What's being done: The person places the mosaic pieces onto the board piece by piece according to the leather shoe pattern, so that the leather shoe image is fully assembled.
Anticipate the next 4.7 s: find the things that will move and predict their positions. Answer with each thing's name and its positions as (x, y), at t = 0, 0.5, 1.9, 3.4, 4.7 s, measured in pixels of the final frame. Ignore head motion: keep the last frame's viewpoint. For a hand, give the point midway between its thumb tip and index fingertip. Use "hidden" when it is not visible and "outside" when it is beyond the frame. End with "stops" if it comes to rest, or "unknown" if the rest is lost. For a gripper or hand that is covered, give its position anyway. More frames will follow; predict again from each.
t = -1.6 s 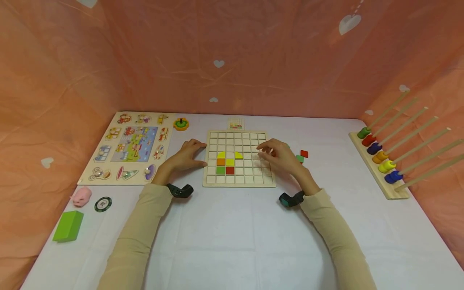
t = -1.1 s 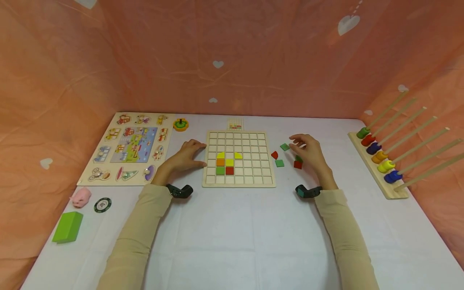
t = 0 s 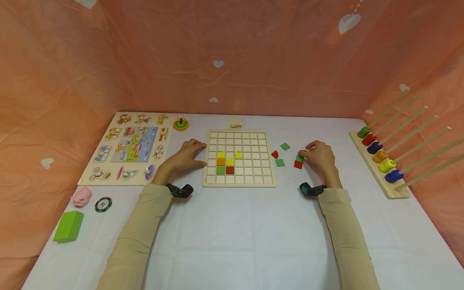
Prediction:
red square mosaic tile: (304, 153) (288, 146) (239, 170) stops
green square mosaic tile: (299, 159) (299, 159) (299, 159) hidden (292, 152)
right hand: (302, 151) (282, 148) (237, 173) (291, 154) (290, 154)

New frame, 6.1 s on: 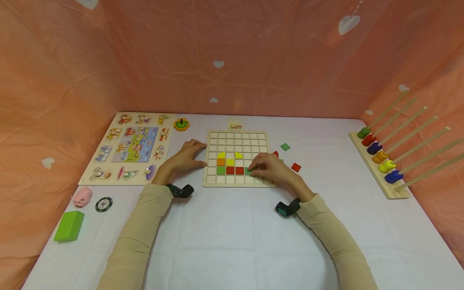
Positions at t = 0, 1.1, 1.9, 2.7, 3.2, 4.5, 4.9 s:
green square mosaic tile: (285, 147) (285, 146) (279, 148) (259, 170) stops
right hand: (247, 173) (280, 147) (275, 148) (255, 171) (255, 172) (278, 163) (275, 161)

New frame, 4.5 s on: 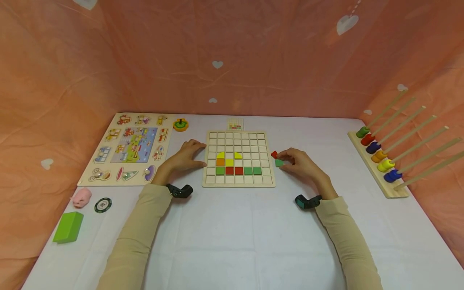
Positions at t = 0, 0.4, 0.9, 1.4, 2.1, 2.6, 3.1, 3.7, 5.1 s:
green square mosaic tile: (279, 163) (277, 159) (250, 159) (240, 163) stops
red square mosaic tile: (295, 167) (295, 167) (295, 167) (295, 167) (295, 167) (295, 167) (295, 167) (295, 167) (282, 160)
right hand: (277, 163) (274, 161) (249, 160) (238, 166) (236, 165) (238, 165) (248, 158) (282, 156) (277, 163)

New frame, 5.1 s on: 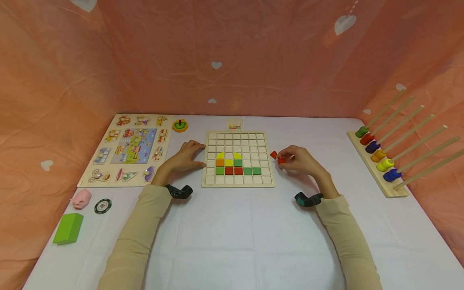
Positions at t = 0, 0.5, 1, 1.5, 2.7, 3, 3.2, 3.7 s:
red square mosaic tile: (281, 160) (255, 161) (247, 162) stops
red quarter-circle mosaic tile: (273, 155) hidden hidden hidden (274, 154) (274, 155) (275, 152) (261, 154)
right hand: (277, 163) (251, 163) (244, 164) (246, 165) (272, 153) (271, 153) (272, 152) (259, 153)

